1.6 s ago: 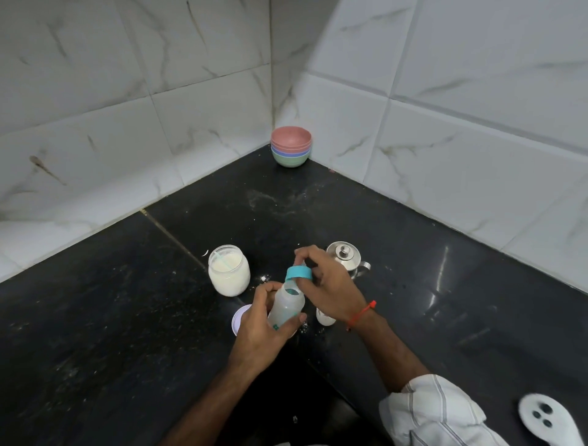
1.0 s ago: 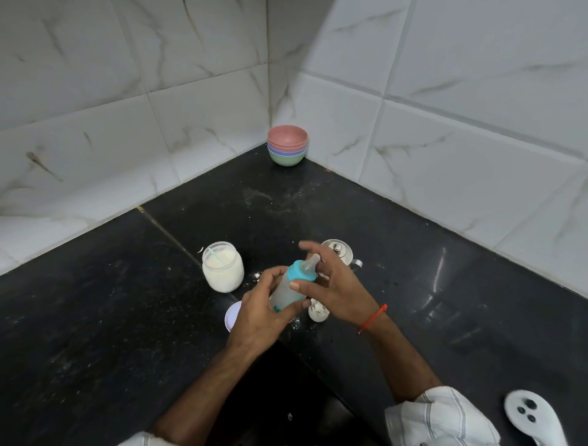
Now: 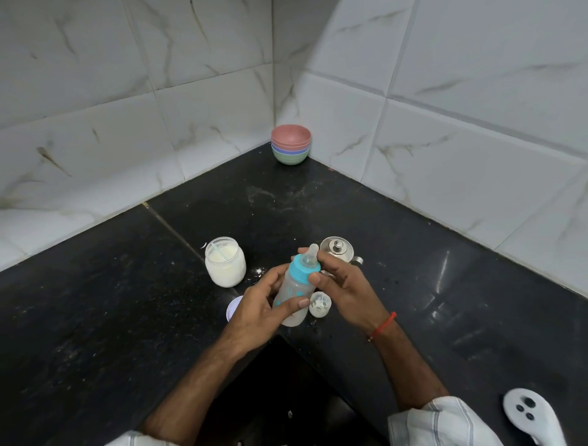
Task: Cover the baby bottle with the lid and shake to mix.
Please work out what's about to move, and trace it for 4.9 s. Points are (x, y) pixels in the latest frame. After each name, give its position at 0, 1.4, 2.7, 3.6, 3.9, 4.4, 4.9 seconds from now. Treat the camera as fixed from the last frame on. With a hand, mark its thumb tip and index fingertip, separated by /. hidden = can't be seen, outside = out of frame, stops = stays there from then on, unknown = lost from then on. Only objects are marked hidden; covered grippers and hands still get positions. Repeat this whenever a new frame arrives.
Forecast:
clear baby bottle: (294, 296) (284, 294) (285, 288) (281, 283) (287, 289) (305, 307) (296, 286)
blue bottle lid with nipple: (305, 267) (297, 265) (297, 258) (297, 263) (302, 264) (321, 267) (316, 254)
left hand: (310, 300)/(298, 267) (297, 299)/(291, 262) (293, 290)/(290, 258) (297, 286)/(288, 253) (303, 291)/(295, 261) (312, 292)/(314, 275) (303, 281)/(310, 260)
right hand: (311, 273)/(305, 251) (292, 279)/(297, 251) (293, 269)/(297, 238) (319, 251)/(313, 235) (299, 273)/(305, 230) (295, 279)/(296, 230) (287, 256)/(295, 228)

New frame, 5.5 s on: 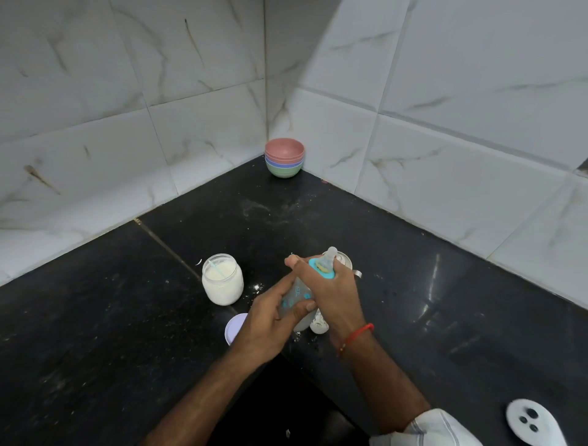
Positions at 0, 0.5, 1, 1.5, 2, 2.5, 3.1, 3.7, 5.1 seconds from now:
clear baby bottle: (301, 296) (296, 304) (307, 266) (378, 227) (384, 232) (307, 289) (340, 241) (321, 267) (316, 278)
blue bottle lid with nipple: (322, 267) (309, 271) (338, 246) (420, 230) (427, 239) (346, 258) (396, 236) (343, 254) (334, 262)
left hand: (312, 299)/(309, 269) (287, 294)/(289, 263) (269, 261)/(270, 243) (254, 250)/(252, 231) (261, 258)/(257, 237) (262, 257)/(258, 237) (270, 262)/(268, 240) (280, 267)/(277, 247) (281, 273)/(278, 251)
right hand: (290, 258)/(295, 263) (289, 294)/(313, 236) (310, 260)/(355, 213) (406, 221)/(431, 214) (420, 228)/(412, 212) (323, 279)/(356, 225) (338, 258)/(429, 202) (313, 274)/(349, 223) (308, 282)/(340, 228)

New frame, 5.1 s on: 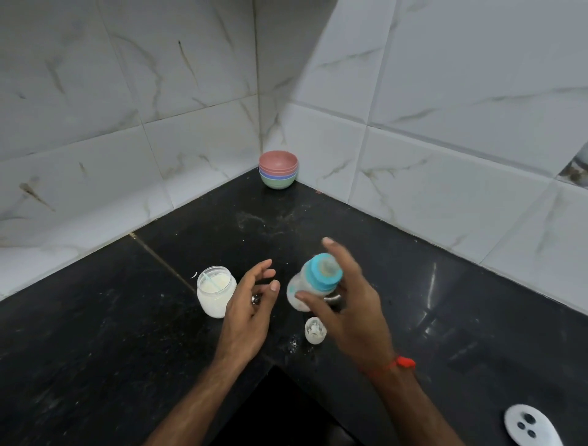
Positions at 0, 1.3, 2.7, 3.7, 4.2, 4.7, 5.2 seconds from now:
clear baby bottle: (306, 287) (293, 316) (316, 273) (318, 265) (374, 244) (319, 263) (315, 295)
blue bottle lid with nipple: (323, 271) (310, 282) (355, 248) (356, 249) (356, 251) (356, 252) (318, 271)
right hand: (299, 292)/(327, 238) (292, 320)/(307, 247) (330, 266)/(367, 212) (336, 253)/(362, 222) (394, 247)/(363, 240) (344, 250)/(356, 231) (303, 296)/(311, 244)

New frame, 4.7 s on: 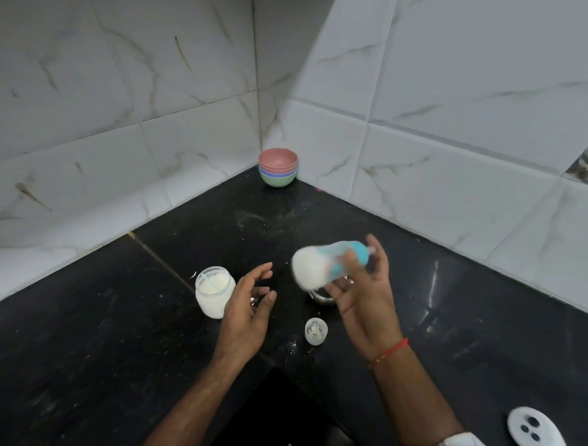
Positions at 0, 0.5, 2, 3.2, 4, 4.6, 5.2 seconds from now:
clear baby bottle: (319, 265) (314, 299) (314, 289) (304, 326) (324, 286) (321, 280) (306, 313)
blue bottle lid with nipple: (356, 254) (318, 274) (348, 270) (304, 300) (361, 272) (359, 264) (315, 290)
right hand: (344, 252)/(357, 232) (303, 299)/(310, 246) (329, 277)/(359, 246) (295, 330)/(290, 275) (349, 277)/(364, 252) (344, 269)/(365, 242) (296, 311)/(310, 260)

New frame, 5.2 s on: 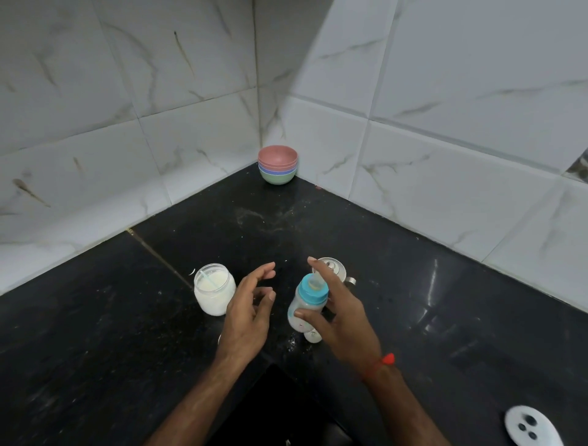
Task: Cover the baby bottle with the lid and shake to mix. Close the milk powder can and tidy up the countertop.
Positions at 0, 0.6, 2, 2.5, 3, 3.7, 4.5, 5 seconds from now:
clear baby bottle: (305, 311) (300, 290) (279, 273) (273, 281) stops
blue bottle lid with nipple: (313, 288) (319, 262) (280, 252) (273, 263) stops
milk powder jar: (214, 290) (214, 290) (214, 290) (214, 290) (214, 290) (214, 290) (227, 314) (245, 320)
lavender jar lid: hidden (230, 344) (230, 344) (230, 344) (230, 344) (240, 313) (230, 283) (254, 301)
left hand: (271, 294)/(271, 265) (308, 321)/(291, 279) (234, 301)/(240, 294) (220, 299)/(229, 297) (208, 304)/(212, 294) (225, 309)/(185, 282) (250, 329)/(220, 287) (270, 339)/(230, 272)
right hand: (295, 309)/(309, 258) (307, 284)/(332, 237) (271, 268)/(280, 247) (265, 282)/(277, 255) (246, 323)/(239, 302) (239, 327)/(247, 282) (240, 297)/(246, 269) (263, 320)/(251, 265)

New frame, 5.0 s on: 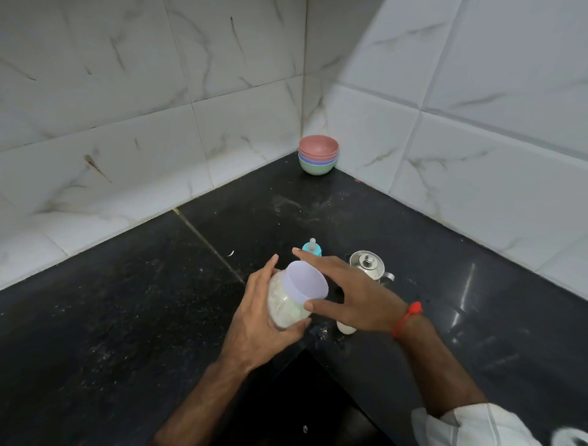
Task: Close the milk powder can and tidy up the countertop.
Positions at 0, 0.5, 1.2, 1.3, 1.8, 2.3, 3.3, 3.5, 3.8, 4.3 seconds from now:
clear baby bottle: (309, 269) (309, 269) (309, 269) (309, 269) (309, 269) (309, 269) (309, 269) (309, 269) (311, 265) (306, 242)
blue bottle lid with nipple: (311, 248) (311, 248) (311, 248) (311, 248) (311, 248) (311, 248) (311, 248) (311, 248) (312, 246) (303, 225)
milk powder jar: (288, 302) (301, 316) (299, 320) (302, 321) (296, 331) (301, 321) (268, 242) stops
lavender jar lid: (305, 282) (322, 299) (319, 297) (326, 308) (317, 300) (314, 295) (263, 231) stops
small steel kettle: (367, 268) (367, 268) (367, 268) (367, 268) (367, 268) (367, 268) (359, 264) (354, 252) (341, 234) (338, 228)
left hand: (310, 323)/(275, 255) (318, 343)/(297, 266) (317, 348)/(289, 258) (320, 352)/(292, 259) (315, 340)/(288, 259) (326, 344)/(307, 261) (284, 250)/(246, 227) (298, 259)/(265, 233) (317, 262)/(304, 240) (305, 243)/(290, 223)
right hand: (305, 304)/(296, 250) (312, 323)/(313, 280) (303, 308)/(314, 281) (316, 291)/(324, 277) (298, 316)/(299, 274) (299, 298)/(310, 281) (355, 269)/(368, 245) (351, 260)/(360, 236) (338, 241)/(347, 220) (332, 235)/(343, 215)

